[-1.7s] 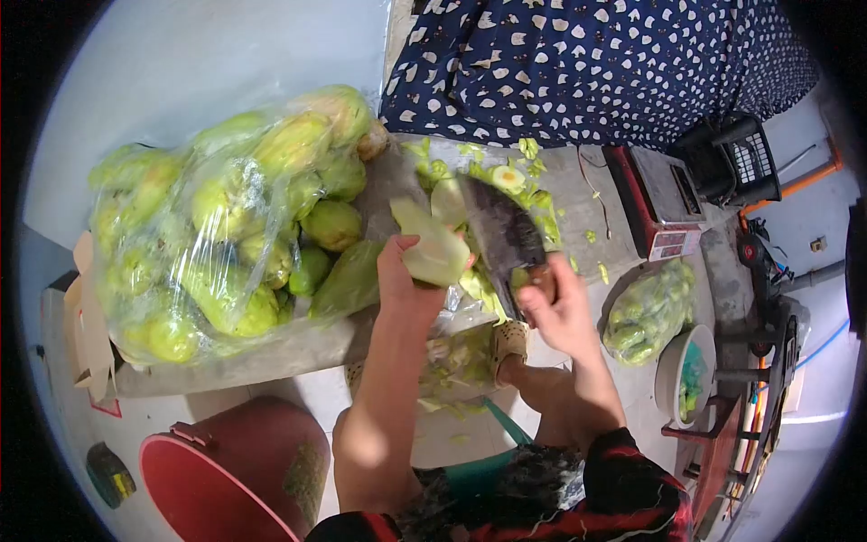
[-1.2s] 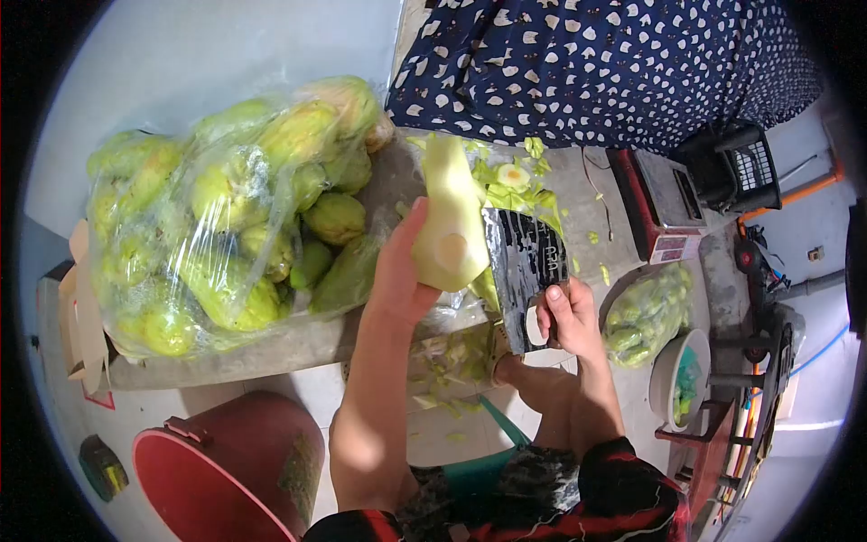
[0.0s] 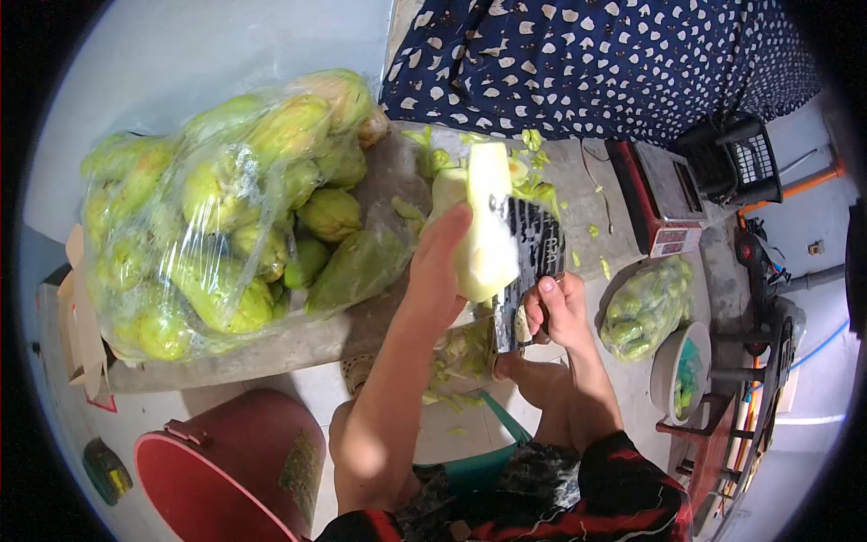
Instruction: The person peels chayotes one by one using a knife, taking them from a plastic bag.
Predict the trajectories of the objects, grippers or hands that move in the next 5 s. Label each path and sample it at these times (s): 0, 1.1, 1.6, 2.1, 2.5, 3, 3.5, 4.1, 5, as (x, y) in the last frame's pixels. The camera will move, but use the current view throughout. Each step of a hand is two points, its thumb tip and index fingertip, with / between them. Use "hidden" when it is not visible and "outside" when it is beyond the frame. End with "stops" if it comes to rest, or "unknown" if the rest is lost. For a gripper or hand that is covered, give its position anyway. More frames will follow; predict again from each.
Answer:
cleaver knife: (528, 264) (522, 260) (463, 292) (445, 295) (451, 283) (447, 269) (442, 261) (444, 257) (466, 255)
peeled chayote half: (488, 228) (479, 229) (391, 204) (388, 211) (409, 212) (420, 211) (416, 211) (417, 207) (413, 192)
left hand: (455, 206)/(485, 211) (455, 206)/(479, 206) (352, 211)/(396, 177) (345, 224)/(377, 179) (379, 228)/(398, 185) (383, 226)/(406, 187) (386, 222)/(407, 187) (392, 222)/(411, 184) (413, 207)/(429, 177)
right hand: (549, 277)/(541, 310) (544, 272)/(540, 303) (486, 328)/(496, 313) (472, 343)/(481, 316) (476, 332)/(487, 311) (472, 324)/(481, 305) (466, 322)/(478, 303) (467, 327)/(480, 309) (484, 308)/(496, 290)

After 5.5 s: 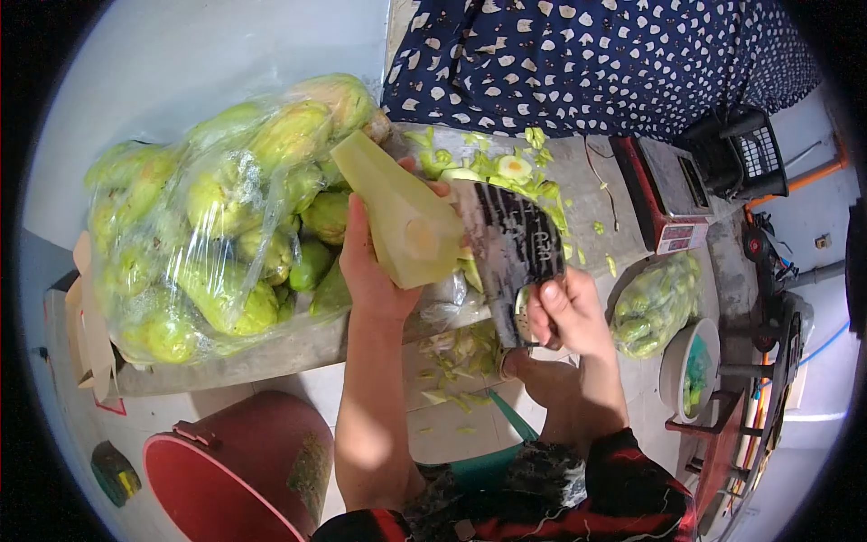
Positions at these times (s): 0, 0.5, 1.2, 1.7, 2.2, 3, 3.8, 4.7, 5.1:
cleaver knife: (515, 255) (522, 268) (516, 270) (512, 265) (503, 262) (572, 207) (605, 210) (599, 217) (584, 217)
peeled chayote half: (401, 217) (423, 221) (461, 228) (462, 229) (428, 205) (273, 281) hidden hidden hidden
peeled chayote half: (459, 178) (459, 178) (459, 178) (459, 178) (459, 178) (459, 178) (459, 178) (481, 189) (471, 191)
pale chayote core wedge: hidden hidden hidden hidden (489, 243) (553, 182) (541, 188) stops
left hand: (346, 196)/(408, 161) (368, 193)/(438, 171) (427, 199)/(466, 195) (433, 201)/(470, 200) (422, 192)/(434, 187) (226, 276)/(266, 252) (222, 490)/(219, 478) (474, 204)/(456, 160) (465, 171)/(433, 167)
right hand: (548, 286)/(535, 301) (561, 285)/(551, 306) (538, 284)/(530, 309) (530, 280)/(524, 307) (528, 259)/(517, 289) (570, 212)/(572, 232) (607, 213)/(605, 233) (601, 229)/(600, 250) (582, 241)/(581, 243)

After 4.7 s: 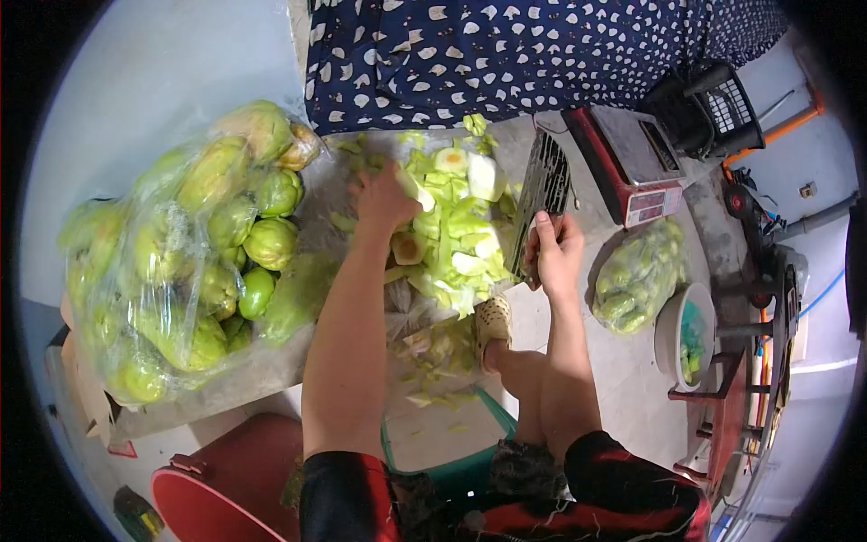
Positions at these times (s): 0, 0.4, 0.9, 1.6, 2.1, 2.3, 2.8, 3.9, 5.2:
cleaver knife: (539, 201) (518, 203) (474, 203) (436, 288) (430, 288) (434, 284) (425, 278) (408, 277) (373, 284)
peeled chayote half: (413, 190) (382, 198) (461, 293) (348, 254) (345, 260) (357, 258) (370, 255) (320, 249) (327, 253)
left hand: (411, 206)/(388, 164) (372, 179)/(348, 180) (424, 284)/(464, 287) (296, 233)/(349, 219) (297, 236)/(350, 227) (308, 236)/(359, 228) (318, 235)/(362, 227) (270, 256)/(302, 220) (294, 272)/(322, 229)
right hand: (543, 213)/(546, 235) (517, 231)/(520, 232) (477, 248)/(483, 245) (471, 289)/(469, 311) (454, 292)/(459, 315) (455, 288)/(460, 313) (446, 285)/(446, 311) (425, 314)/(435, 302) (394, 325)/(402, 311)

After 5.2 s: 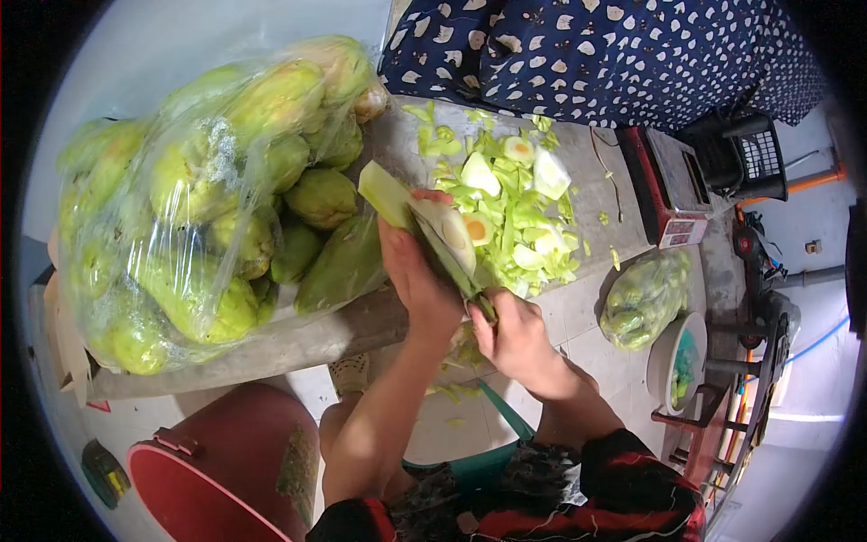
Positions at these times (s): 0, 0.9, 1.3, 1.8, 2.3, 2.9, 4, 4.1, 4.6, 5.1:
cleaver knife: (454, 264) (555, 197) (527, 235) (541, 213) (587, 203) (609, 202) (609, 206) (608, 206) (606, 206) (615, 207)
peeled chayote half: (413, 220) (444, 217) (463, 221) (479, 232) (154, 476) hidden hidden hidden hidden hidden
large clear plastic bag of chayotes: (203, 213) (203, 213) (203, 213) (203, 213) (203, 213) (203, 213) (170, 205) stops
left hand: (387, 235)/(418, 191) (391, 193)/(458, 187) (479, 228)/(465, 212) (487, 252)/(473, 205) (127, 491)/(118, 441) (201, 483)/(193, 472) (296, 118)/(319, 47) (296, 120)/(332, 49) (294, 108)/(292, 51) (286, 137)/(302, 77)
right hand: (471, 312)/(485, 298) (549, 234)/(552, 248) (536, 265)/(553, 266) (551, 245)/(564, 254) (580, 232)/(584, 251) (601, 221)/(604, 248) (601, 224)/(602, 245) (602, 223)/(601, 242) (597, 225)/(595, 242) (606, 226)/(601, 240)

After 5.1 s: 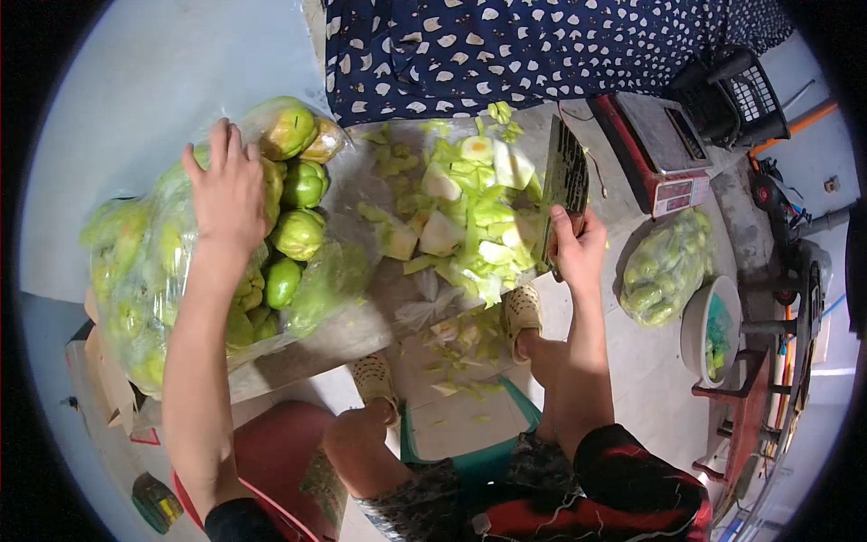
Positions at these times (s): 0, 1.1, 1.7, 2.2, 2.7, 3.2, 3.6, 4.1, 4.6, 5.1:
cleaver knife: (564, 187) (558, 186) (550, 192) (524, 200) (446, 237) (433, 296) (479, 218) (521, 196) (475, 244) (440, 300)
whole green chayote: (268, 183) (385, 167) (434, 266) (426, 246) (425, 248) (435, 241) (433, 253) (425, 248) (412, 247) (427, 238)
large clear plastic bag of chayotes: (176, 264) (203, 260) stops
left hand: (243, 201)/(242, 153) (396, 208)/(365, 143) (357, 244)/(410, 222) (400, 246)/(396, 229) (440, 284)/(400, 234) (414, 265)/(392, 224) (422, 283)/(392, 230) (426, 256)/(408, 224) (421, 283)/(386, 212) (437, 266)/(394, 211)
right hand: (555, 209)/(557, 223) (550, 207)/(552, 222) (544, 214)/(550, 230) (518, 224)/(534, 245) (482, 277)/(502, 272) (469, 306)/(476, 299) (499, 254)/(514, 252) (530, 239)/(543, 248) (504, 272)/(516, 268) (472, 305)/(482, 300)

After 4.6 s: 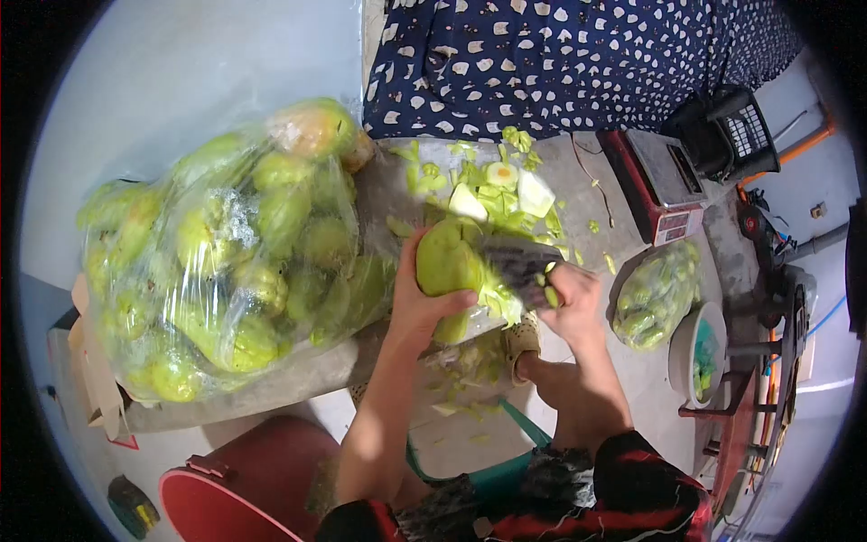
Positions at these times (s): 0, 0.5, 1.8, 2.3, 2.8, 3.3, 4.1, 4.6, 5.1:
cleaver knife: (515, 264) (484, 316) (512, 255) (487, 302) (497, 274) (521, 248) (504, 254) (513, 245) (520, 232)
whole green chayote: (450, 264) (462, 257) (431, 267) (463, 248) (458, 253) (455, 257) (460, 265) (465, 262) (467, 258)
left hand: (476, 299)/(434, 228) (486, 283)/(439, 227) (430, 312)/(439, 244) (483, 274)/(444, 224) (475, 287)/(436, 223) (459, 290)/(434, 222) (457, 293)/(448, 222) (462, 286)/(460, 224) (464, 290)/(453, 220)
right hand: (540, 292)/(553, 288) (514, 321)/(526, 317) (533, 284)/(553, 291) (516, 311)/(530, 307) (516, 294)/(531, 292) (529, 265)/(541, 266) (529, 281)/(545, 280) (541, 281)/(552, 274) (540, 269)/(551, 267)

